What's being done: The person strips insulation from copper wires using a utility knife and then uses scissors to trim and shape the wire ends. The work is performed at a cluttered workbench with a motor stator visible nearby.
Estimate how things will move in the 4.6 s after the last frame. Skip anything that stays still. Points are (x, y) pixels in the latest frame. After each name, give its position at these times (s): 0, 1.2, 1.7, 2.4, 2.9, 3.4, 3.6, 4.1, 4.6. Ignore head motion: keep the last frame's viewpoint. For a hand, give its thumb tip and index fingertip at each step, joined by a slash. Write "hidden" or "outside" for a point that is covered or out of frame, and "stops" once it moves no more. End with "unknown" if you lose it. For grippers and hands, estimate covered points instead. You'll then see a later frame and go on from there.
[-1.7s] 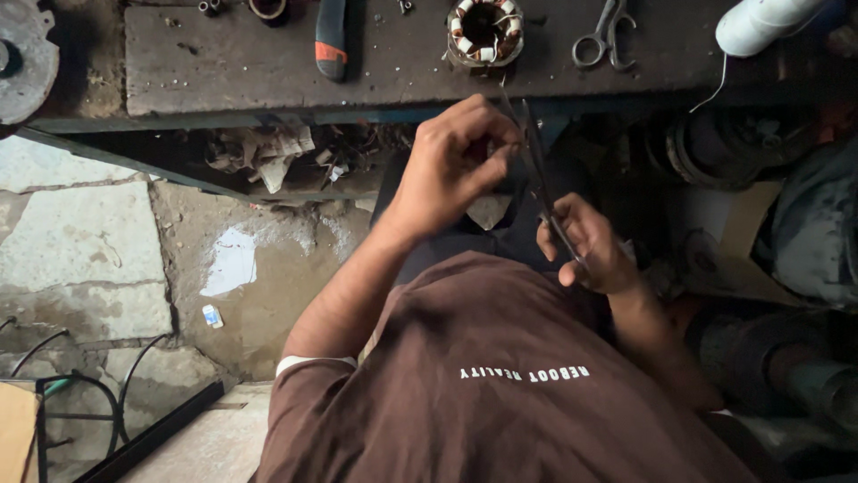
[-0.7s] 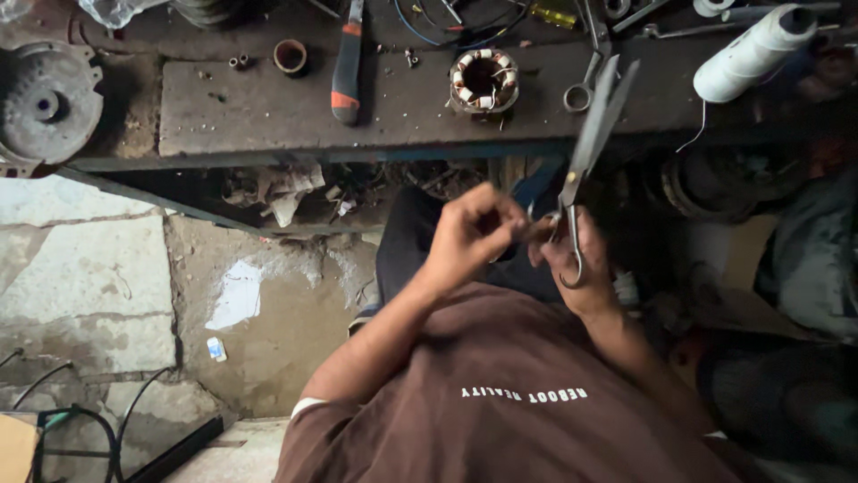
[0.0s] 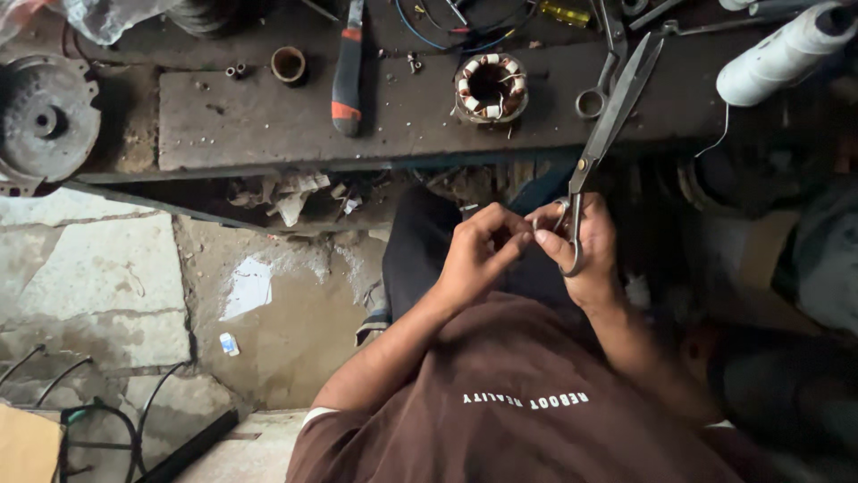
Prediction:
large metal scissors: (586, 164) (558, 143) (574, 164) (587, 214) (556, 225) (544, 225) (542, 223) (537, 224) (532, 226)
short thin wire piece: (531, 231) hidden hidden (524, 190) (520, 193) (524, 199) (521, 200) (519, 201) (514, 196)
left hand: (526, 238)/(520, 233) (524, 198)/(521, 180) (530, 239)/(531, 234) (510, 200)/(511, 204) (504, 204)/(503, 204) (513, 208)/(506, 216) (505, 205)/(499, 214) (506, 208)/(506, 209) (501, 205)/(499, 207)
right hand: (539, 234)/(561, 210) (535, 199)/(557, 169) (548, 231)/(568, 203) (561, 287)/(594, 236) (532, 302)/(572, 239) (522, 298)/(563, 240) (522, 296)/(561, 236) (520, 301)/(557, 247) (514, 298)/(555, 249)

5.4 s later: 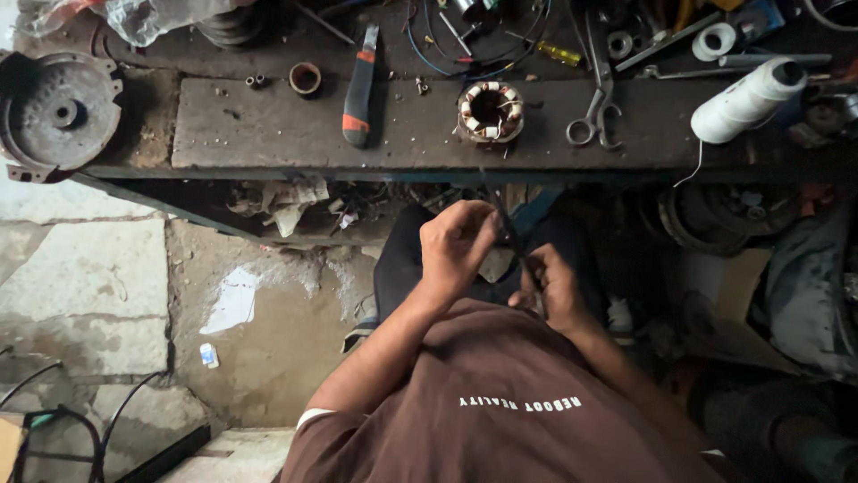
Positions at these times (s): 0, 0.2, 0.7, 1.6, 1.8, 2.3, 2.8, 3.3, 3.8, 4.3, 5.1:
large metal scissors: (515, 244) (541, 215) (567, 185) (529, 231) (529, 231) (526, 233) (525, 232) (523, 235) (521, 242) (515, 242) (512, 242)
left hand: (493, 215)/(488, 211) (489, 209)/(485, 207) (470, 200)/(477, 198) (471, 214)/(478, 200) (473, 214)/(477, 203) (474, 216)/(473, 206) (473, 212)/(478, 208) (477, 221)/(466, 215) (481, 215)/(472, 214) (487, 212)/(483, 216) (485, 210)/(483, 213)
right hand: (514, 291)/(530, 269) (549, 253)/(545, 253) (547, 244)/(569, 226) (516, 299)/(552, 253) (517, 297)/(554, 256) (515, 294)/(555, 258) (509, 293)/(549, 257) (513, 300)/(546, 256) (515, 309)/(539, 262) (533, 313)/(531, 272) (525, 314)/(527, 271)

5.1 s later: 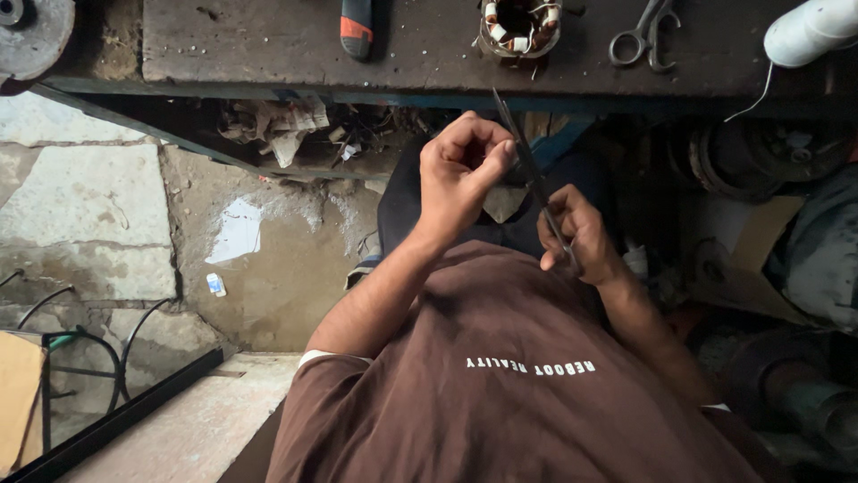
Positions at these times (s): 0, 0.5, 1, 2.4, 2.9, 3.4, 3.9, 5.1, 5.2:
large metal scissors: (535, 184) (529, 170) (529, 142) (629, 96) (624, 102) (632, 89) outside outside outside
short thin wire piece: (517, 144) (492, 134) (471, 126) (548, 158) (548, 156) hidden hidden outside outside
left hand: (509, 147)/(505, 150) (484, 141)/(473, 133) (464, 131)/(466, 133) (541, 167)/(540, 164) (543, 159)/(540, 157) (553, 166)/(566, 136) (605, 25)/outside outside outside
right hand: (542, 266)/(548, 218) (541, 201)/(541, 198) (538, 189)/(540, 181) (558, 166)/(603, 137) (560, 159)/(603, 131) (580, 133)/(619, 110) (633, 20)/outside (614, 18)/outside (610, 8)/outside

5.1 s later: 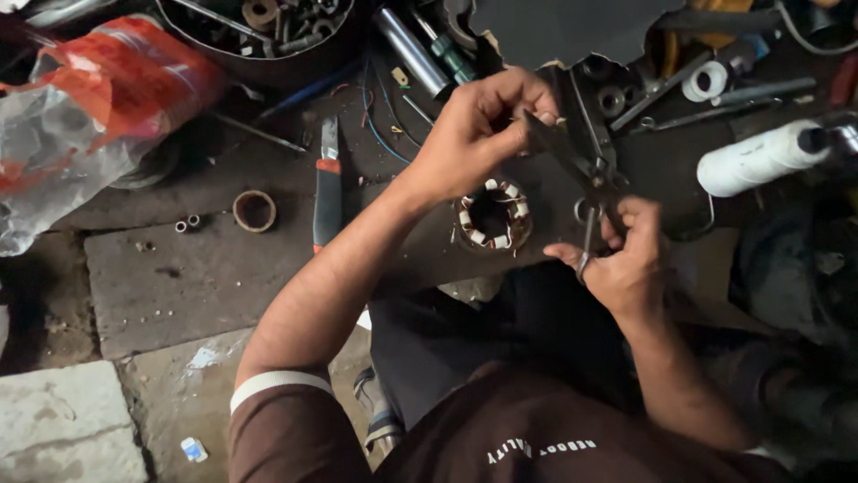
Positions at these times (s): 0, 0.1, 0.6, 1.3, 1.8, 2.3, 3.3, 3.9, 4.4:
large metal scissors: (595, 181) (592, 178) (585, 173) (574, 175) (572, 174) (561, 163) (549, 132) (562, 114) (806, 132)
short thin wire piece: (558, 121) (559, 126) (554, 127) hidden hidden hidden hidden (539, 69) hidden
left hand: (529, 129)/(547, 118) (537, 137)/(552, 126) (541, 130)/(549, 123) (533, 129)/(531, 121) (532, 127)/(521, 123) (535, 118)/(530, 120) (527, 100)/(524, 102) (517, 80)/(524, 80) (497, 77)/(496, 80)
right hand: (545, 250)/(610, 213) (541, 248)/(607, 211) (533, 241)/(596, 211) (525, 251)/(587, 224) (526, 246)/(587, 228) (529, 232)/(570, 222) (535, 193)/(547, 186) (549, 185)/(555, 172) (713, 201)/(720, 159)

